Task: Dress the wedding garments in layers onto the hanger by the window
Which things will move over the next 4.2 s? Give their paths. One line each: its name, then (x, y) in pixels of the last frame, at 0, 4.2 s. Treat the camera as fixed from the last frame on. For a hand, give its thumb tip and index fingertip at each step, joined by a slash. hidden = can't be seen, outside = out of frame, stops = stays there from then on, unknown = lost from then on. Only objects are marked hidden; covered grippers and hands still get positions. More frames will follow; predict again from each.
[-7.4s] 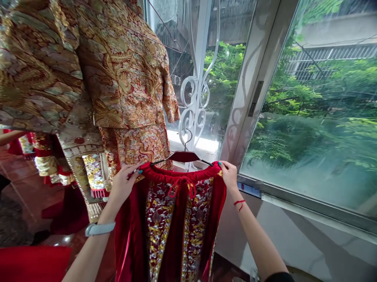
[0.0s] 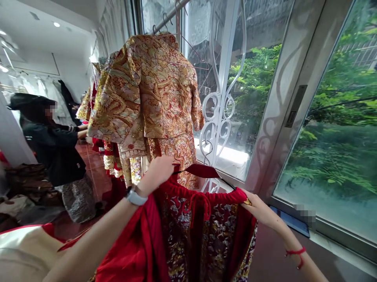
red embroidered skirt: (203, 233) (230, 222)
red and gold embroidered jacket: (130, 243) (187, 214)
dark red hanger with metal hook: (202, 170) (207, 164)
right hand: (239, 202)/(234, 200) (266, 176)/(257, 175)

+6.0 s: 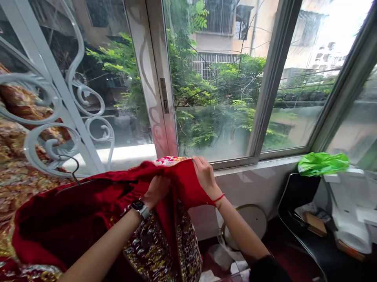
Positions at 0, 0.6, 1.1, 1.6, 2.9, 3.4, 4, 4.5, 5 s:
red and gold embroidered jacket: (118, 239) (91, 247) (98, 250) (98, 255) (83, 272) (96, 258) (92, 276) outside outside
left hand: (167, 183)/(170, 184) (142, 227)/(149, 220) (145, 184)/(151, 181) (132, 190)/(153, 185) (137, 182)/(145, 180) (138, 183)/(148, 181) (123, 196)/(140, 195) (39, 265)/(18, 254) (92, 244)/(82, 225)
right hand: (194, 161)/(189, 162) (182, 228)/(177, 230) (180, 224)/(169, 210) (153, 231)/(147, 218) (160, 221)/(157, 199) (129, 243)/(131, 216) (151, 189)/(141, 183) (127, 209)/(121, 182) (120, 208)/(111, 187)

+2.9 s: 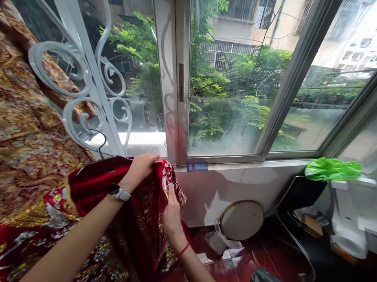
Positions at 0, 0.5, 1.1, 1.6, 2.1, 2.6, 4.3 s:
red and gold embroidered jacket: (106, 235) (115, 226) (114, 239) (114, 246) (115, 249) (116, 241) (131, 229)
left hand: (151, 164)/(158, 163) (153, 165)/(161, 165) (140, 175)/(156, 176) (71, 224)/(53, 212) (114, 213)/(105, 196) (101, 241)/(70, 244) (130, 270)/(125, 280)
right hand: (170, 202)/(168, 183) (141, 218)/(144, 195) (163, 173)/(154, 166) (143, 188)/(139, 162) (137, 186)/(131, 165) (140, 216)/(148, 202) (171, 235)/(175, 234)

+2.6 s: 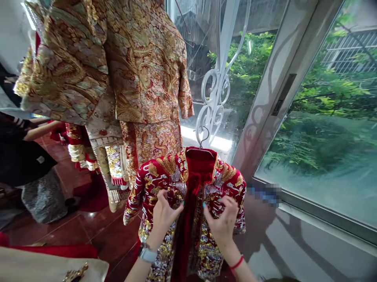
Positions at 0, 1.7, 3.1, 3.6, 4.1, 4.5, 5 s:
left hand: (179, 200)/(166, 188) (183, 235)/(178, 239) (183, 270)/(181, 262) (186, 270)/(183, 260) (186, 273)/(182, 262) (186, 275)/(182, 261) (187, 279)/(180, 267)
right hand: (209, 202)/(218, 195) (216, 237)/(219, 240) (191, 277)/(192, 271) unknown

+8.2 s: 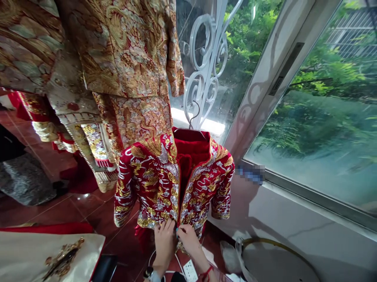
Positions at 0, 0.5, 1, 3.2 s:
left hand: (170, 230)/(175, 223) (174, 216)/(175, 212) (180, 207)/(182, 205) unknown
right hand: (175, 231)/(179, 237) (177, 207)/(180, 214) (186, 177)/(185, 184) (220, 161)/(222, 151)

